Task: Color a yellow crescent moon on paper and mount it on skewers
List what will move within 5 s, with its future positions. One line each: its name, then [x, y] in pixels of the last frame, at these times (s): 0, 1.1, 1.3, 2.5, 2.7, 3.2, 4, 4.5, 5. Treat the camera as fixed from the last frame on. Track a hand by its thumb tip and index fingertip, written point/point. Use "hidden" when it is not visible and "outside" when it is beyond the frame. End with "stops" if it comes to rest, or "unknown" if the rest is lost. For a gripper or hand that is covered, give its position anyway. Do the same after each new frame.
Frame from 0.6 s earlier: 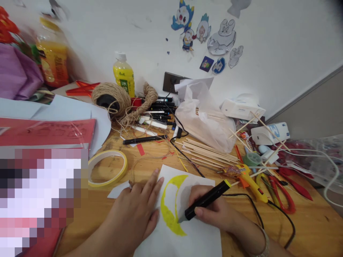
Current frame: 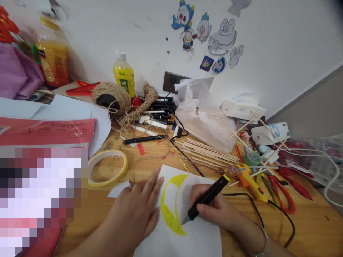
black marker with yellow end: [206, 199] [208, 191] [206, 198] [202, 202] [201, 201] [202, 200] stops
left hand: [150, 205]/[161, 181] [151, 208]/[161, 183] [154, 216]/[164, 184] [155, 218]/[164, 184] stops
right hand: [197, 210]/[193, 210] [198, 197]/[191, 192] [193, 205]/[187, 196] [187, 212]/[180, 206] [188, 210]/[180, 203] [188, 210]/[181, 203] [189, 209]/[183, 203] stops

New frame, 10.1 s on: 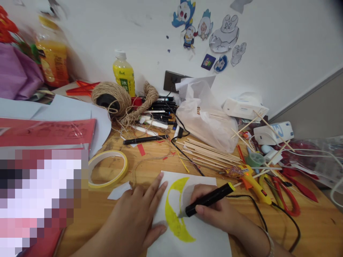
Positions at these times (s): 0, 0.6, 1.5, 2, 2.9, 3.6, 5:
black marker with yellow end: [207, 201] [207, 201] [208, 200] [207, 202] [208, 201] [208, 199] [205, 210]
right hand: [195, 209]/[191, 210] [196, 208]/[192, 209] [196, 207]/[193, 209] [198, 210]/[193, 210] [198, 212]/[195, 213] [198, 207]/[194, 209] [192, 215]/[182, 207]

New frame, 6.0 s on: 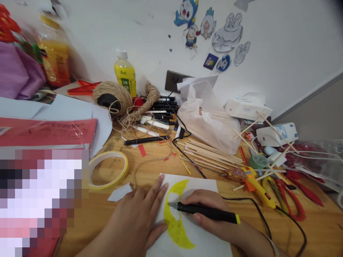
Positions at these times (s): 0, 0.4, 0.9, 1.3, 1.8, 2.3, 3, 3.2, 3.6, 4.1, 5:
black marker with yellow end: [205, 211] [204, 211] [206, 211] [206, 209] [207, 210] [207, 209] [209, 208] [209, 209] [209, 208] [210, 207] [211, 204]
right hand: [193, 218]/[181, 206] [192, 217]/[182, 203] [193, 215]/[183, 203] [194, 213]/[184, 202] [195, 212]/[184, 203] [195, 210]/[186, 202] [196, 207]/[188, 200] [196, 208]/[188, 202] [196, 208]/[188, 204] [198, 206]/[189, 204] [199, 202]/[192, 202]

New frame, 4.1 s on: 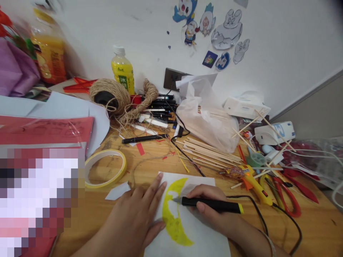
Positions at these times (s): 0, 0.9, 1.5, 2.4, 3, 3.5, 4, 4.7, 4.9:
right hand: [196, 203]/[188, 202] [197, 200]/[190, 200] [199, 199]/[191, 203] [201, 200]/[192, 202] [200, 199]/[192, 202] [201, 198]/[192, 201] [201, 197]/[194, 200] [194, 213]/[183, 206] [194, 212]/[184, 205]

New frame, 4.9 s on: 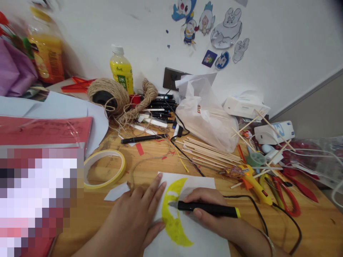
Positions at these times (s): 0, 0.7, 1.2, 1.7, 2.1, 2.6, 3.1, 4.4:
black marker with yellow end: [205, 208] [206, 210] [206, 209] [207, 208] [208, 207] [209, 207] [210, 205] [211, 203]
right hand: [194, 212]/[183, 205] [195, 213]/[184, 211] [194, 212]/[185, 209] [195, 209]/[187, 209] [196, 207]/[187, 208] [196, 208]/[189, 208] [197, 205]/[189, 206] [201, 200]/[192, 205]

